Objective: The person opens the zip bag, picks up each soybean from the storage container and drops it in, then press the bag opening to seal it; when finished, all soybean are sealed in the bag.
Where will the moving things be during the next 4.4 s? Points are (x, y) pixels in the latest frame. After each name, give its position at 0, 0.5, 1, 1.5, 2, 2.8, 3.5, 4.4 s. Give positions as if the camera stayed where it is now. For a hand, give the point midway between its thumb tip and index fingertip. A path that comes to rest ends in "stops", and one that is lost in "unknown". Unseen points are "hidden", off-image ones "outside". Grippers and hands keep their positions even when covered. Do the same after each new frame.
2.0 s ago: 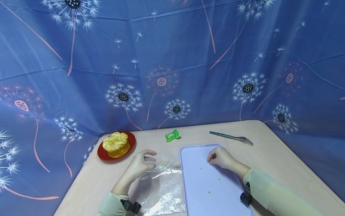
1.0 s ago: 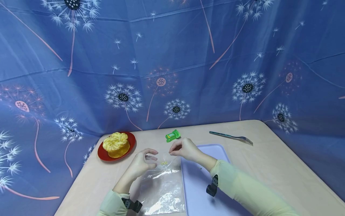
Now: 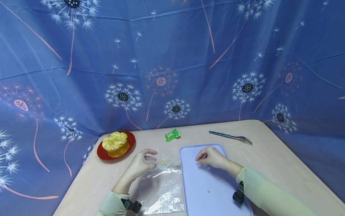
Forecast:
small yellow soybean: (201, 168) (200, 169) (196, 163) (177, 152) (166, 156) hidden hidden hidden
small yellow soybean: (209, 191) (209, 191) (209, 191) (209, 191) (209, 191) (209, 191) (208, 193) (180, 156)
right hand: (201, 163) (203, 170) (200, 164) (181, 153) (169, 156) (199, 170) (210, 196) (183, 158)

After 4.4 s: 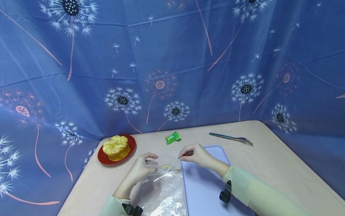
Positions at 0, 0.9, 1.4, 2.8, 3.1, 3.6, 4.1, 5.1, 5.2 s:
small yellow soybean: (219, 180) (219, 180) (219, 180) (203, 168) (185, 161) (167, 159) hidden hidden hidden
right hand: (182, 160) (174, 156) (202, 159) (206, 170) (188, 162) (170, 161) (172, 158) (224, 165) (227, 169)

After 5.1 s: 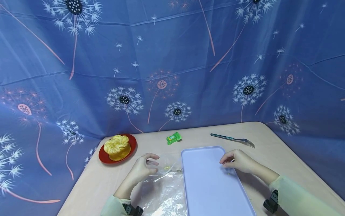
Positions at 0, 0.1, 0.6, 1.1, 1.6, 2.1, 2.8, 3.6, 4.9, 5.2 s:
small yellow soybean: (228, 172) (228, 172) (228, 174) (225, 174) (204, 162) (178, 158) hidden hidden hidden hidden
left hand: (161, 166) (161, 166) (161, 166) (161, 166) (161, 166) (161, 166) (161, 166) (156, 161) (174, 159) (173, 160)
right hand: (225, 166) (228, 170) (232, 178) (230, 175) (209, 163) (182, 159) (174, 155) (178, 160) (175, 158) (175, 159)

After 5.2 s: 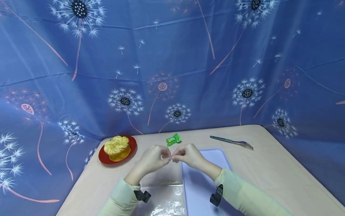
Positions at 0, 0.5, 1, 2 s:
left hand: (173, 160) (172, 161) (167, 161) (147, 163)

